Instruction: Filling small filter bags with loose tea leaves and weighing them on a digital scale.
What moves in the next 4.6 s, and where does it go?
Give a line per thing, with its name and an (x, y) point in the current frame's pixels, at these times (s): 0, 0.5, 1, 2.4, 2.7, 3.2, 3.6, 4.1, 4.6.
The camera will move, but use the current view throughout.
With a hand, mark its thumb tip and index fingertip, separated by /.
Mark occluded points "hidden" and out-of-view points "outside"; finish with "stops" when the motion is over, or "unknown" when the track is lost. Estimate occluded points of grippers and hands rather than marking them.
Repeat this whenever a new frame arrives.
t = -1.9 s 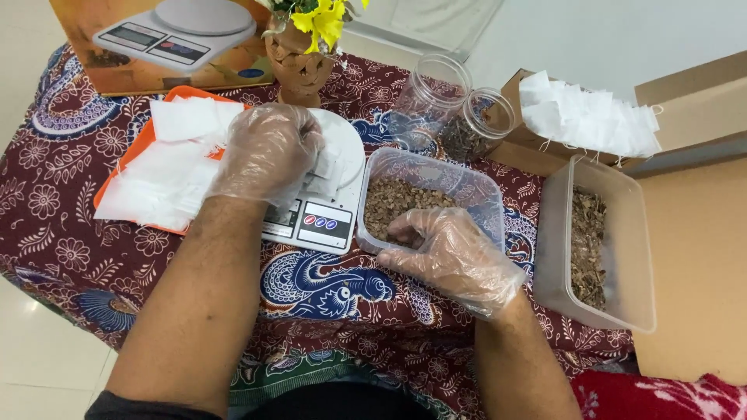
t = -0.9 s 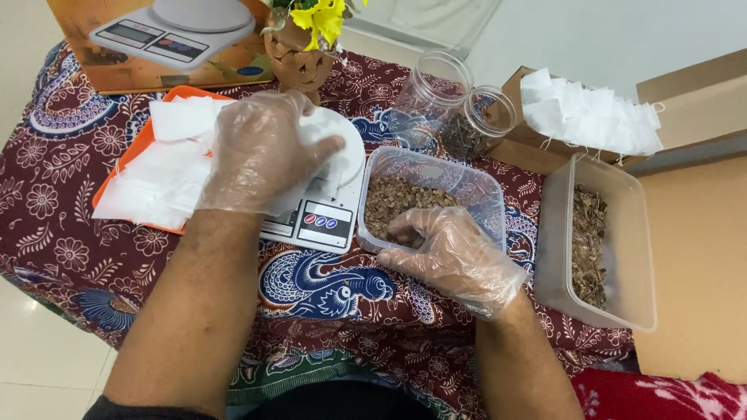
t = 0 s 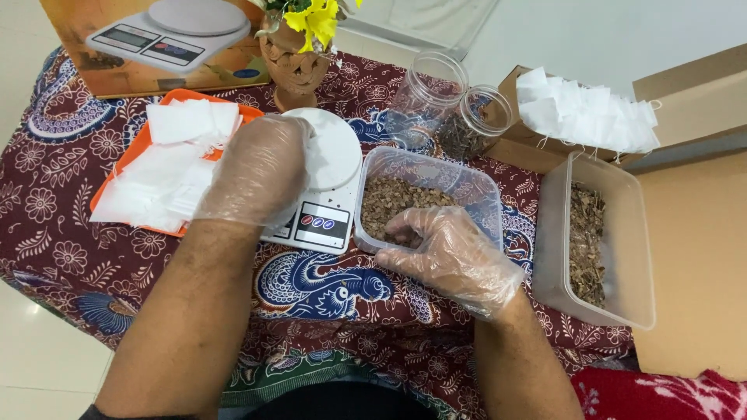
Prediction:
white filter tea bag: (312, 157) (378, 144) (407, 168) (443, 170) (459, 164) (654, 74) (659, 80) (644, 96) (638, 102)
left hand: (287, 163)/(292, 145) (391, 159)/(406, 123) (438, 193)/(447, 174) (449, 185)/(454, 159) (468, 179)/(454, 144) (422, 115)/(403, 106) (413, 114)/(399, 107) (410, 119)/(398, 112) (408, 118)/(394, 111)
right hand: (376, 253)/(385, 236) (405, 185)/(424, 157) (419, 174)/(436, 149) (442, 161)/(444, 156) (461, 167)/(466, 173) (672, 77)/(672, 81) (675, 85)/(682, 82) (669, 77)/(672, 73) (675, 74)/(671, 69)

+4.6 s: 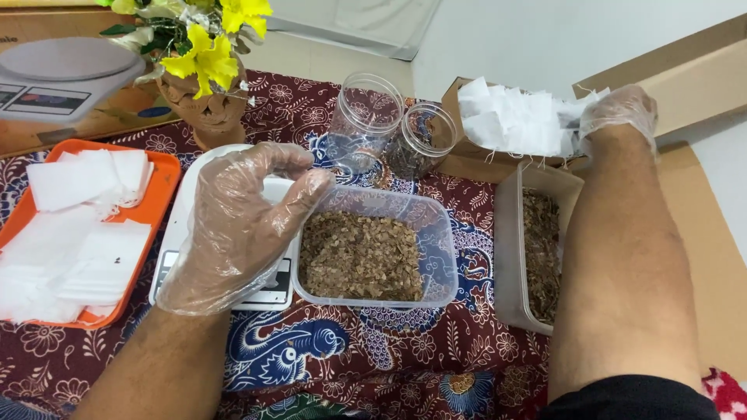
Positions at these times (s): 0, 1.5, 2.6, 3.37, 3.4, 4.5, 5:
white filter tea bag: (578, 110) (593, 125) stops
white filter tea bag: hidden hidden hidden (82, 193) (81, 189) (358, 206) (349, 197)
left hand: (324, 172)/(311, 160) (118, 139)/(118, 155) (112, 200)/(74, 176) (57, 164)/(50, 186) (48, 163)/(44, 190) (360, 205)/(353, 224) (344, 204)/(347, 209)
right hand: (610, 79)/(606, 75) (347, 276)/(343, 236) (345, 277)/(347, 234) (345, 277)/(346, 235) (344, 278)/(346, 235) (366, 213)/(356, 208) (336, 229)/(331, 221)

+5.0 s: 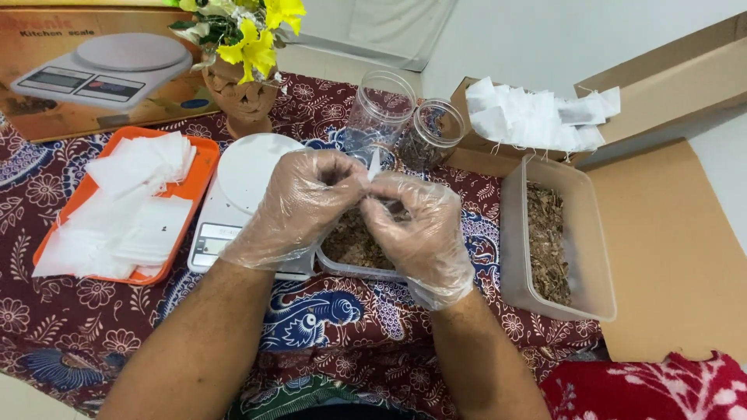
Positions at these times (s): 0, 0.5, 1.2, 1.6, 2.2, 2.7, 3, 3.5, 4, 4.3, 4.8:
white filter tea bag: (373, 167) (370, 167) (359, 170) (364, 182) (363, 190) (364, 192) (366, 187) (377, 183) (384, 192) (375, 207) (371, 217)
left hand: (368, 174)/(370, 179) (372, 175)/(371, 184) (371, 185)/(367, 188) (369, 189)/(363, 198) (367, 191)/(358, 207) (357, 188)/(354, 205) (354, 192)/(349, 210) (369, 188)/(376, 192) (380, 185)/(398, 153) (384, 214)/(401, 167) (385, 201)/(398, 191)
right hand: (362, 194)/(357, 187) (370, 192)/(367, 183) (360, 192)/(364, 178) (361, 189)/(357, 190) (367, 193)/(357, 189) (389, 197)/(375, 207) (381, 212)/(357, 216) (367, 196)/(359, 205) (387, 207)/(376, 193) (371, 205)/(363, 202) (365, 201)/(350, 208)

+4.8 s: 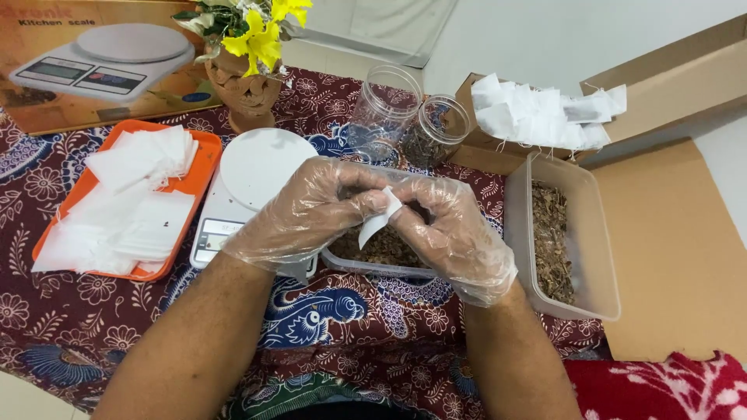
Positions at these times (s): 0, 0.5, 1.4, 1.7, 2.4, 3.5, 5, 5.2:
left hand: (393, 199)/(406, 189) (390, 191)/(387, 200) (387, 171)/(385, 214) (401, 196)/(393, 203) (380, 191)/(384, 194) (385, 178)/(371, 195) (370, 178)/(370, 191) (379, 187)/(375, 195)
right hand: (374, 199)/(358, 206) (394, 201)/(388, 209) (391, 226)/(393, 225) (399, 216)/(389, 203) (368, 245)/(373, 231) (383, 195)/(390, 185) (394, 219)/(392, 223) (413, 194)/(411, 196)

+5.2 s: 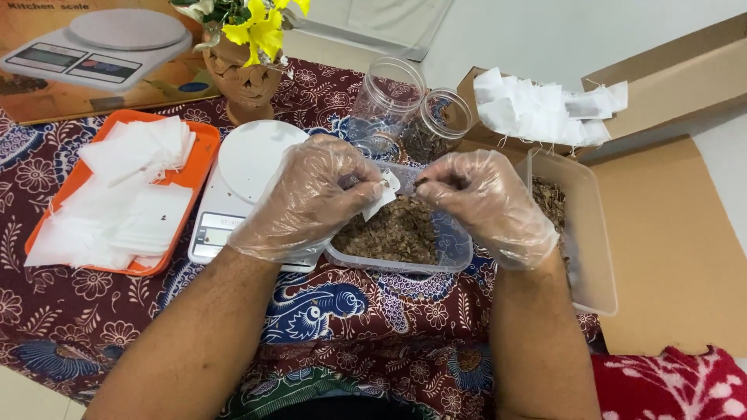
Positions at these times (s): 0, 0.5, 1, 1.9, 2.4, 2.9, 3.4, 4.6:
left hand: (384, 180)/(379, 189) (390, 177)/(381, 188) (386, 180)/(381, 182) (381, 161)/(377, 171) (384, 174)/(385, 182) (378, 172)/(372, 185) (368, 172)/(367, 179) (379, 168)/(382, 176)
right hand: (418, 188)/(415, 190) (386, 180)/(382, 175) (399, 188)/(395, 194) (379, 240)/(392, 244) (404, 177)/(400, 178) (404, 162)/(401, 165) (370, 252)/(377, 253) (400, 158)/(395, 163)

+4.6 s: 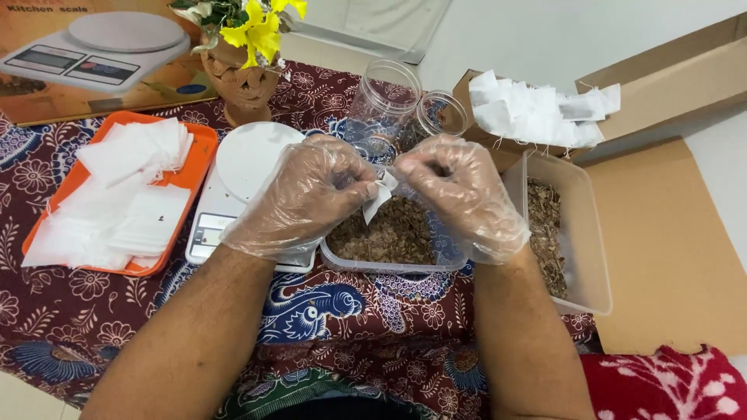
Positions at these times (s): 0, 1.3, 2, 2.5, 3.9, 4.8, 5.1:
white filter tea bag: (378, 197) (374, 204) (369, 198) (376, 191) (272, 181) stops
left hand: (375, 169)/(378, 176) (371, 180)/(377, 183) (377, 172)/(368, 194) (367, 164)/(375, 177) (277, 134)/(264, 123) (133, 166)/(124, 134) (138, 166)/(115, 160)
right hand: (396, 159)/(391, 163) (378, 173)/(382, 165) (370, 192)/(372, 193) (393, 185)/(383, 182) (375, 239)/(376, 220) stops

